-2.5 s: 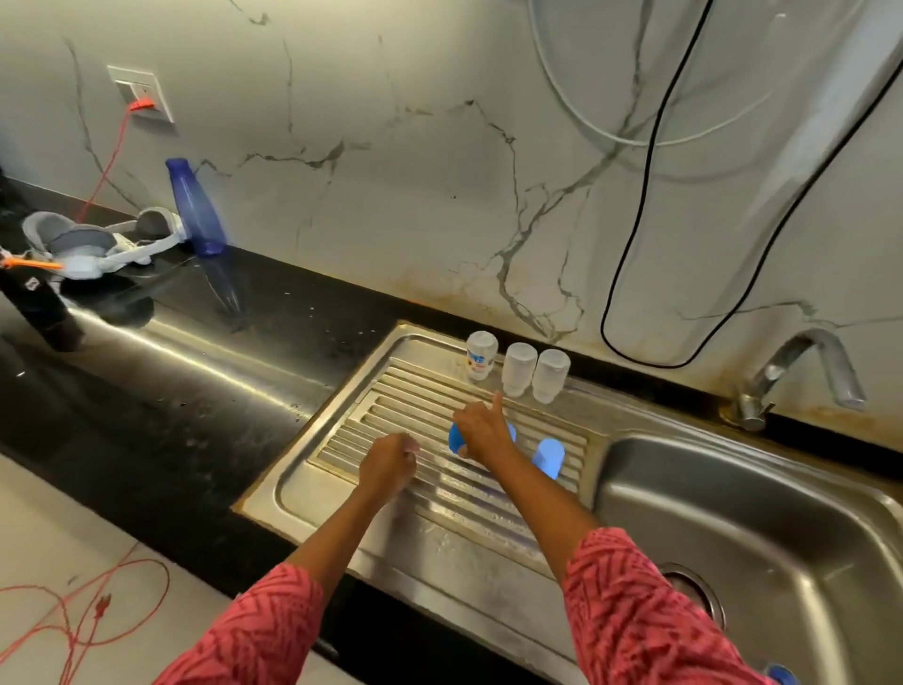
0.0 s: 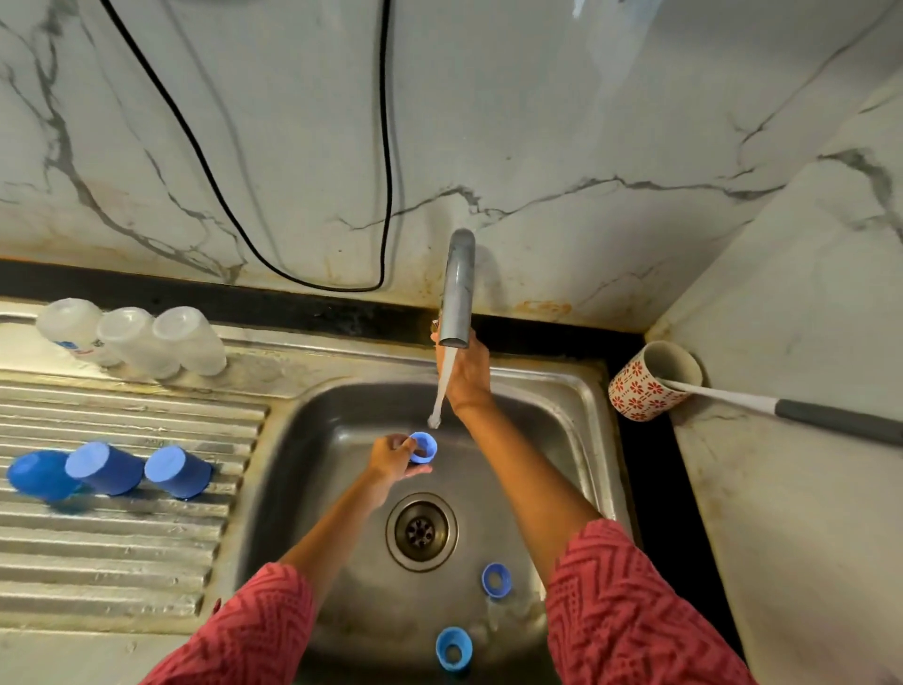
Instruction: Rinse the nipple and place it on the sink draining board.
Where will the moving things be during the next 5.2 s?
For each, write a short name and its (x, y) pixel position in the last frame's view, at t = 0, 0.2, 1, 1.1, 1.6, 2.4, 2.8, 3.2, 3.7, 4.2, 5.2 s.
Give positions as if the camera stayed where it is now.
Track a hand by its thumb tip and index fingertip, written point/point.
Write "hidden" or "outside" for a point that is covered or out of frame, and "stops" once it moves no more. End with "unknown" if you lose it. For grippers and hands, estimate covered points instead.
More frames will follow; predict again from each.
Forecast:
periwinkle blue bottle ring: (422, 448) (429, 436) (429, 423) (420, 422) (432, 413) (433, 420) (439, 417) (449, 465) (477, 555) (331, 603) (151, 599)
left hand: (415, 442)/(425, 450) (425, 433)/(435, 445) (424, 420)/(424, 423) (412, 418)/(417, 428) (422, 389)/(448, 401) (425, 406)/(456, 404) (429, 342)/(438, 335) (448, 351)/(441, 328) (409, 520)/(416, 531) (365, 653)/(345, 597) outside/(55, 672)

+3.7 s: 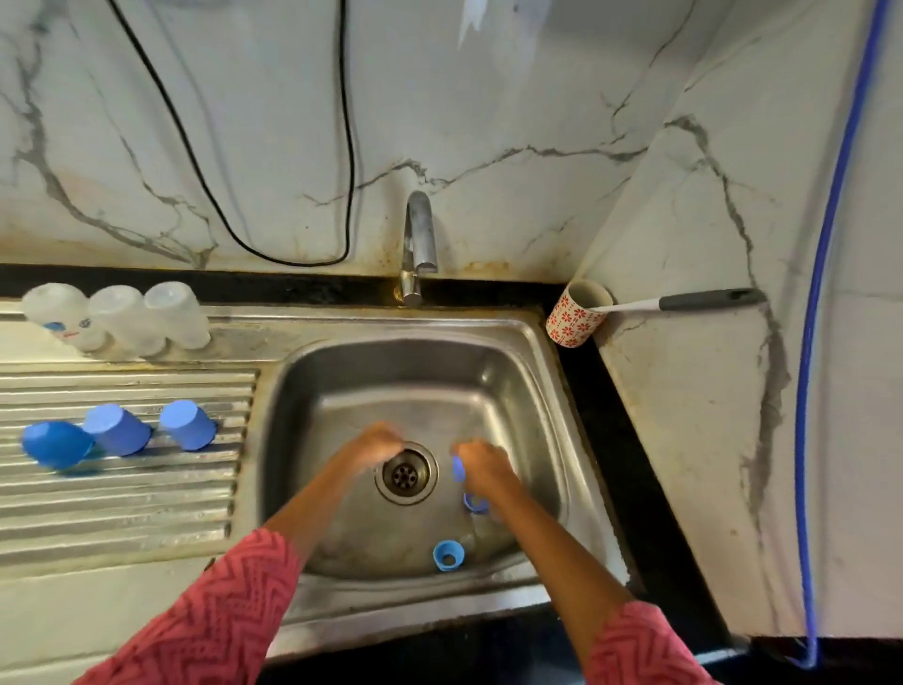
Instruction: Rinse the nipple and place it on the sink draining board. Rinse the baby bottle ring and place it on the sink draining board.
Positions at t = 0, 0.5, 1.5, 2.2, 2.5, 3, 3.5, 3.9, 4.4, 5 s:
periwinkle blue bottle ring: (459, 468) (349, 502) (180, 533) (171, 541) stops
periwinkle blue bottle ring: (476, 503) (476, 503) (476, 503) (476, 503) (465, 489) (449, 468) (415, 373) (394, 360) (398, 344) (411, 354)
left hand: (397, 447)/(405, 455) (387, 517)/(360, 492) (74, 621)/(107, 597) (290, 486)/(310, 484) (357, 477)/(370, 477) (375, 420)/(378, 422) (408, 283)/(390, 303) (396, 332)/(413, 338) (405, 333)/(420, 335) (395, 351)/(419, 351)
right hand: (462, 469)/(456, 447) (349, 548)/(343, 491) (171, 556)/(164, 505) (370, 508)/(374, 493) (455, 505)/(454, 493) (438, 468)/(444, 463) (417, 367)/(416, 365) (394, 351)/(396, 350) (402, 344)/(401, 340) (402, 367)/(408, 342)

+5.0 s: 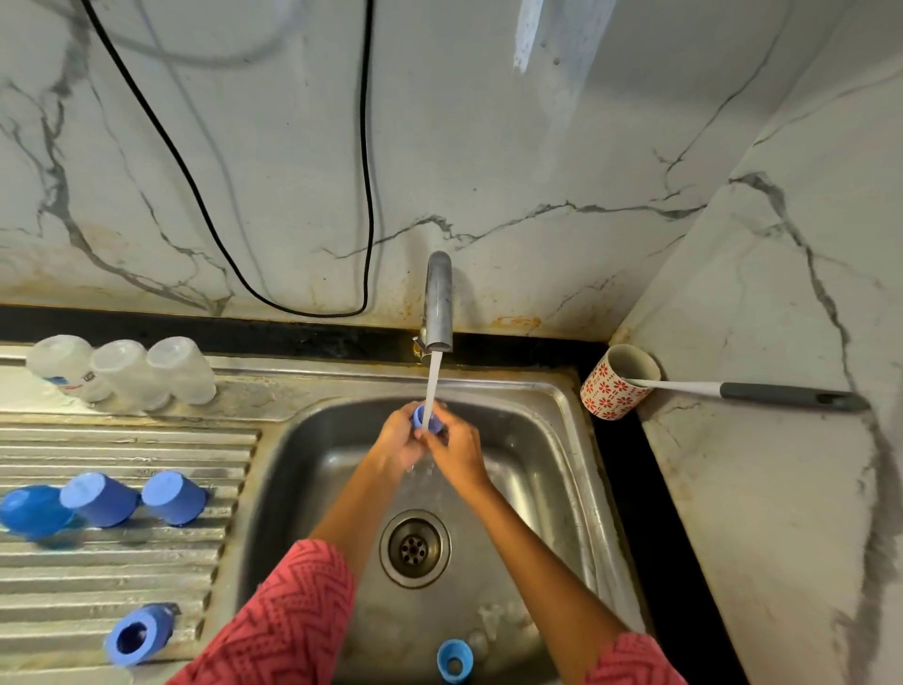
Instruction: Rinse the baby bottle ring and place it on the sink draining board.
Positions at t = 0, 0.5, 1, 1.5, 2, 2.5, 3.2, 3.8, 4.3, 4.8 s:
periwinkle blue bottle ring: (427, 419) (426, 437) (423, 448) (419, 575) (94, 584) (70, 637) stops
turquoise bottle ring: (454, 660) (454, 660) (454, 660) (454, 660) (454, 660) (454, 660) (454, 660) (438, 663) (429, 438) (423, 414)
left hand: (411, 415)/(436, 417) (418, 392)/(429, 395) (435, 366)/(435, 352) (357, 536)/(374, 526) outside/(1, 611) outside (332, 582)/(350, 578) (381, 573)/(390, 566) (438, 343)/(425, 366) (423, 350)/(413, 349)
right hand: (415, 437)/(425, 408) (409, 448)/(422, 421) (395, 454)/(411, 444) (413, 602)/(420, 568) (67, 637)/(74, 576) (36, 667)/(62, 620) (428, 605)/(423, 609) (452, 674)/(441, 652) (429, 445)/(430, 439) (422, 413)/(422, 411)

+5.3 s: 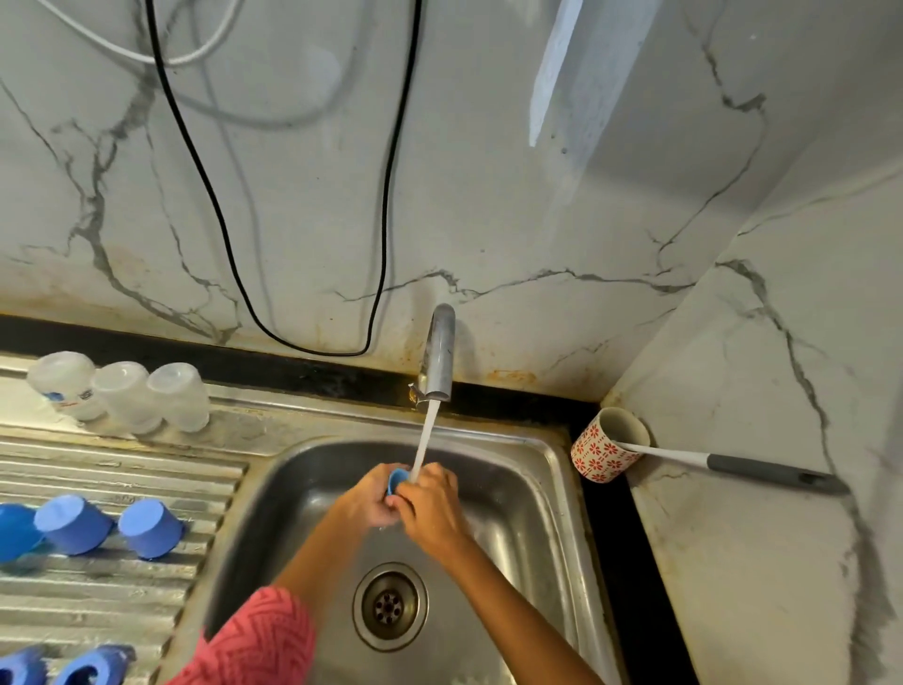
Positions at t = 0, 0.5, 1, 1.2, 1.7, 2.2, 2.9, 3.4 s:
turquoise bottle ring: (399, 482) (409, 480) (413, 475) (410, 454) (419, 477) (409, 612) outside outside
left hand: (404, 466)/(422, 475) (408, 464)/(429, 467) (408, 453)/(435, 444) (400, 438)/(418, 448) (419, 412)/(429, 411) (358, 552)/(369, 536) outside outside
right hand: (385, 486)/(389, 483) (418, 467)/(418, 457) (415, 463)/(423, 452) (414, 449)/(410, 437) (420, 485)/(412, 462) (402, 616)/(405, 586) outside outside

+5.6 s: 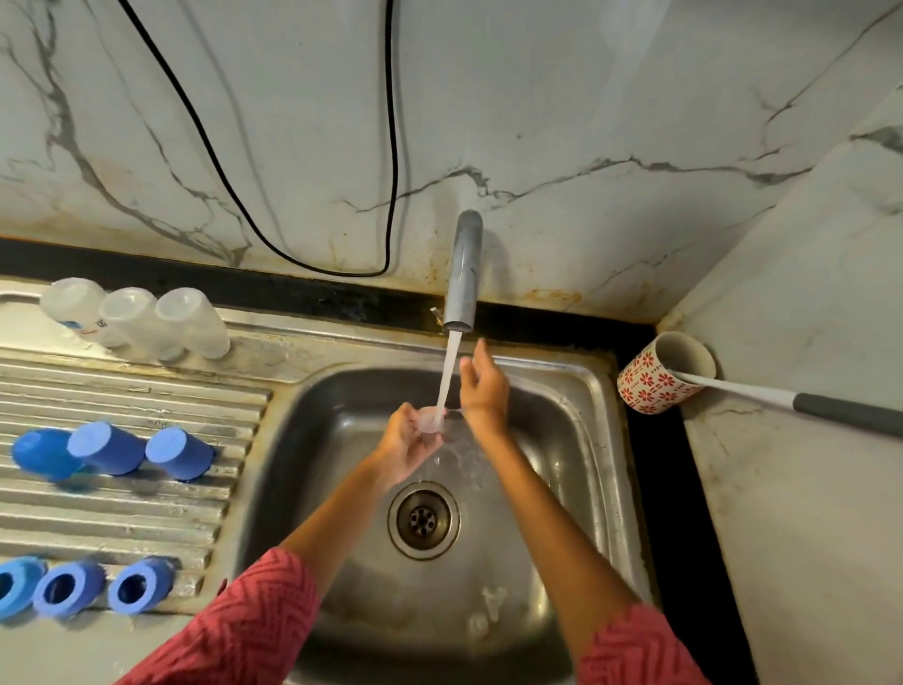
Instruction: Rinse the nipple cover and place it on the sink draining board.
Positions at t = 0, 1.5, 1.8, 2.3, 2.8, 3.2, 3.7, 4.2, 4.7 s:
clear silicone nipple: (429, 419) (436, 417) (444, 444) (425, 446) (422, 441) (432, 422) (410, 414) hidden hidden
clear silicone nipple: (494, 600) (494, 600) (496, 606) (435, 413) (431, 433) (432, 435) (406, 434) hidden hidden
clear silicone nipple: (478, 623) (478, 623) (478, 623) (478, 623) (478, 623) (483, 631) (447, 434) (443, 405) (434, 411)
left hand: (424, 421)/(446, 416) (434, 400)/(446, 408) (445, 403)/(456, 395) (436, 411)/(445, 420) (433, 420)/(436, 431) (430, 400)/(447, 404) (420, 393)/(426, 400) (427, 335)/(429, 342) (468, 334)/(457, 322)
right hand: (460, 361)/(470, 346) (492, 481)/(494, 485) (490, 594)/(499, 598) (428, 410)/(434, 407) (450, 428)/(443, 426) (466, 620)/(484, 615) (446, 443)/(447, 426) (437, 428)/(444, 404) (433, 399)/(420, 397)

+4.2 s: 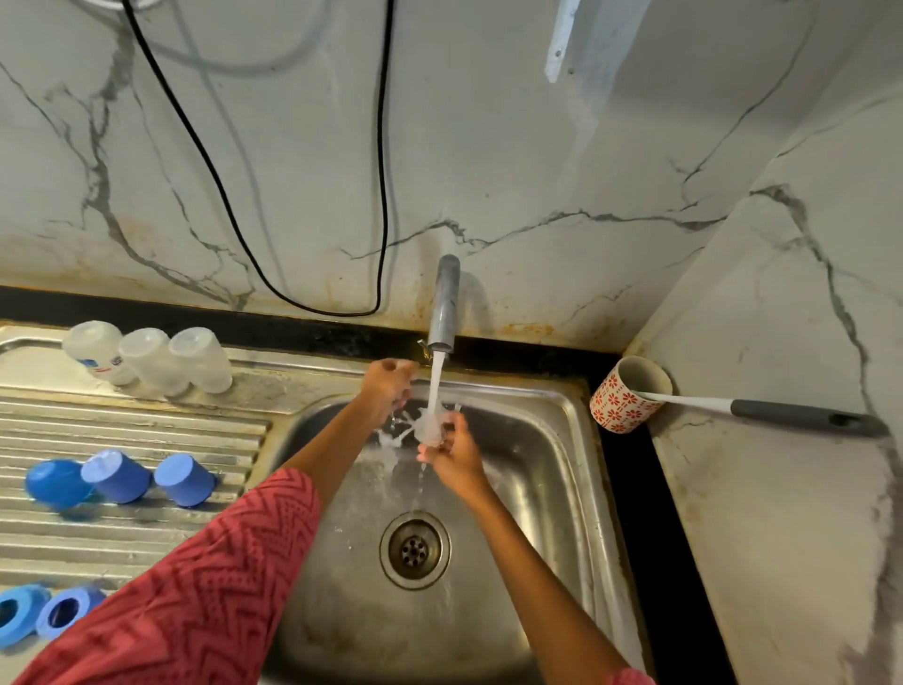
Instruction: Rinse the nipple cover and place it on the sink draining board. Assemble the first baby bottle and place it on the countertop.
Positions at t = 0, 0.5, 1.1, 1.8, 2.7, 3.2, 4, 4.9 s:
turquoise bottle ring: (18, 614) (18, 614) (18, 614) (18, 614) (18, 614) (18, 614) outside outside
clear silicone nipple: hidden hidden (412, 571) (308, 656) outside outside outside outside
clear silicone nipple: (430, 428) (423, 432) (435, 581) (395, 604) outside outside hidden hidden
left hand: (415, 365)/(416, 371) (451, 363)/(442, 353) (428, 573)/(415, 584) (332, 662)/(328, 652) outside outside outside outside
right hand: (426, 450)/(431, 428) (421, 423)/(409, 420) (444, 577)/(449, 561) (396, 594)/(385, 571) outside outside outside outside

